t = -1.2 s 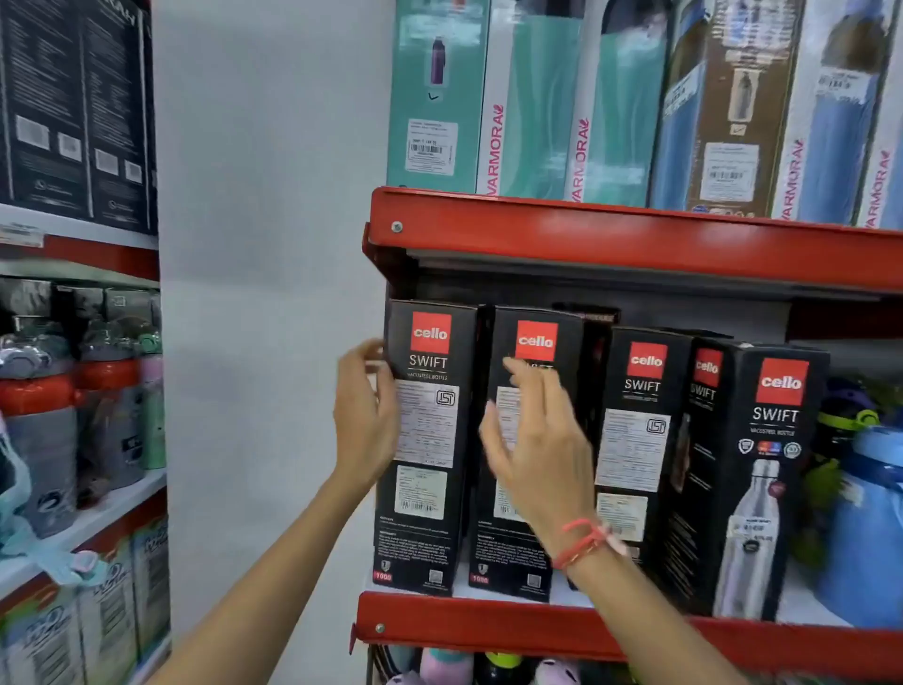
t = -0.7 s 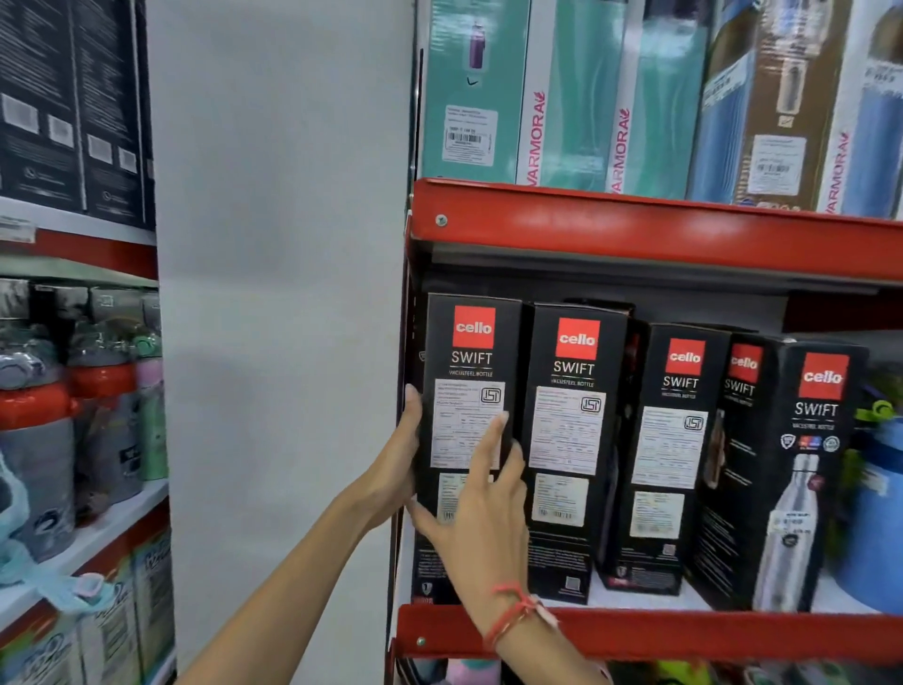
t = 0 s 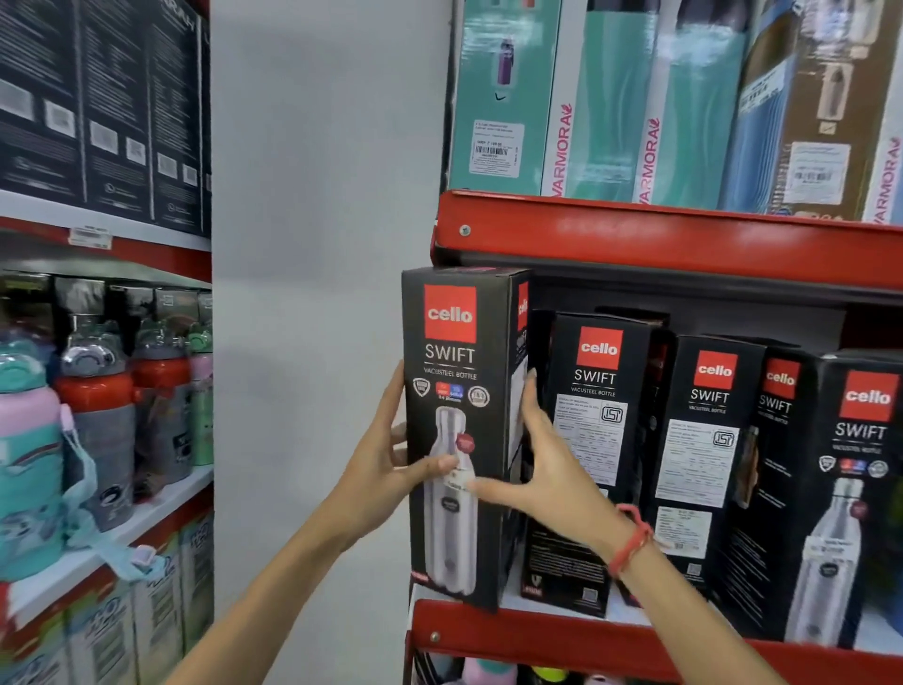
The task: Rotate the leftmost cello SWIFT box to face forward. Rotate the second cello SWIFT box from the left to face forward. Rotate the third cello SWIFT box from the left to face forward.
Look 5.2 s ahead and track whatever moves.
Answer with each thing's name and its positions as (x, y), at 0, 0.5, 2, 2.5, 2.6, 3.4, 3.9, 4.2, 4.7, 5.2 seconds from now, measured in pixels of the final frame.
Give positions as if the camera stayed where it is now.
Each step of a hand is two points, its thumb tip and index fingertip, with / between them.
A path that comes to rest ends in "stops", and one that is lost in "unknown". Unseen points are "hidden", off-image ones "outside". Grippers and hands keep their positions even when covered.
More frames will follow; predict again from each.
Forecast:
black cello SWIFT bottle box: (463, 435) (477, 445) (485, 449) stops
black cello SWIFT bottle box: (587, 460) (587, 460) (632, 460) (613, 450) (603, 451) (599, 457) stops
black cello SWIFT bottle box: (696, 466) (696, 466) (696, 466) (696, 466) (696, 466) (698, 471) (790, 470) (773, 510) (703, 467) (685, 471)
left hand: (455, 457)/(410, 357) (478, 450)/(433, 371) (635, 490)/(582, 390) (635, 461)/(571, 377) (624, 461)/(561, 384) (585, 454)/(565, 388) (755, 530)/(662, 404) (827, 597)/(757, 445) (760, 520)/(676, 415) (704, 497)/(646, 412)
right hand: (461, 481)/(528, 363) (485, 449)/(532, 372) (664, 465)/(722, 334) (629, 432)/(662, 328) (620, 433)/(651, 338) (642, 449)/(745, 390) (787, 479)/outside (854, 521)/(896, 373) (755, 456)/(792, 356) (729, 456)/(778, 371)

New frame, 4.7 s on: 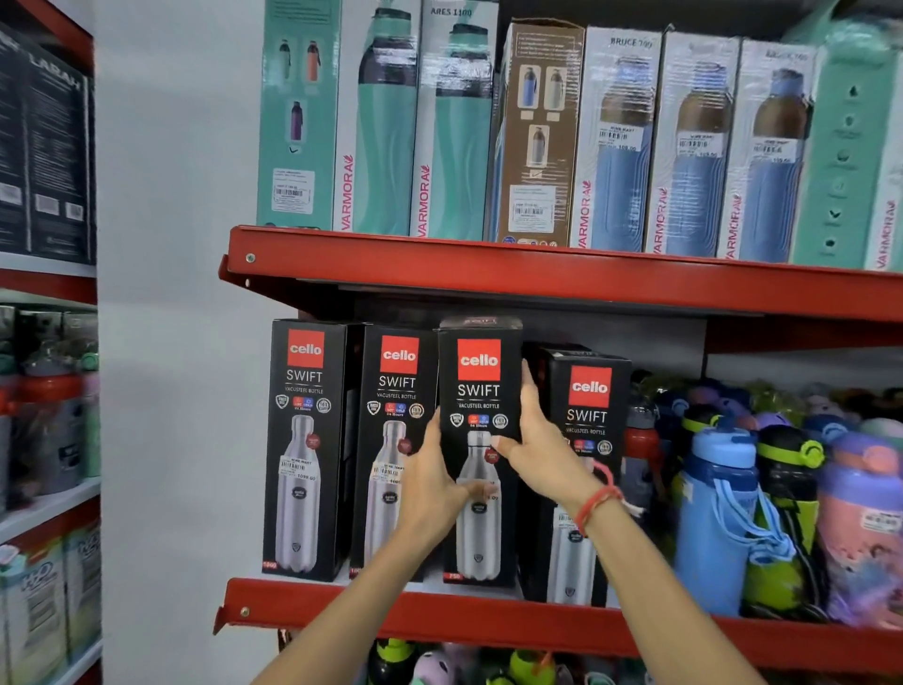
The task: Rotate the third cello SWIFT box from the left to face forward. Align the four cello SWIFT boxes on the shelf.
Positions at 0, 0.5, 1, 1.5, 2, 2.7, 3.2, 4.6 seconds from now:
left hand: (502, 492)/(452, 408) (489, 480)/(449, 409) (437, 435)/(430, 401) (246, 437)/(274, 416) (208, 459)/(249, 433) (353, 501)/(343, 470) (305, 497)/(345, 476) (455, 516)/(451, 494)
right hand: (496, 439)/(526, 355) (502, 443)/(536, 369) (472, 413)/(487, 344) (291, 450)/(343, 422) (272, 463)/(325, 427) (403, 483)/(430, 465) (411, 485)/(433, 461) (499, 522)/(523, 502)

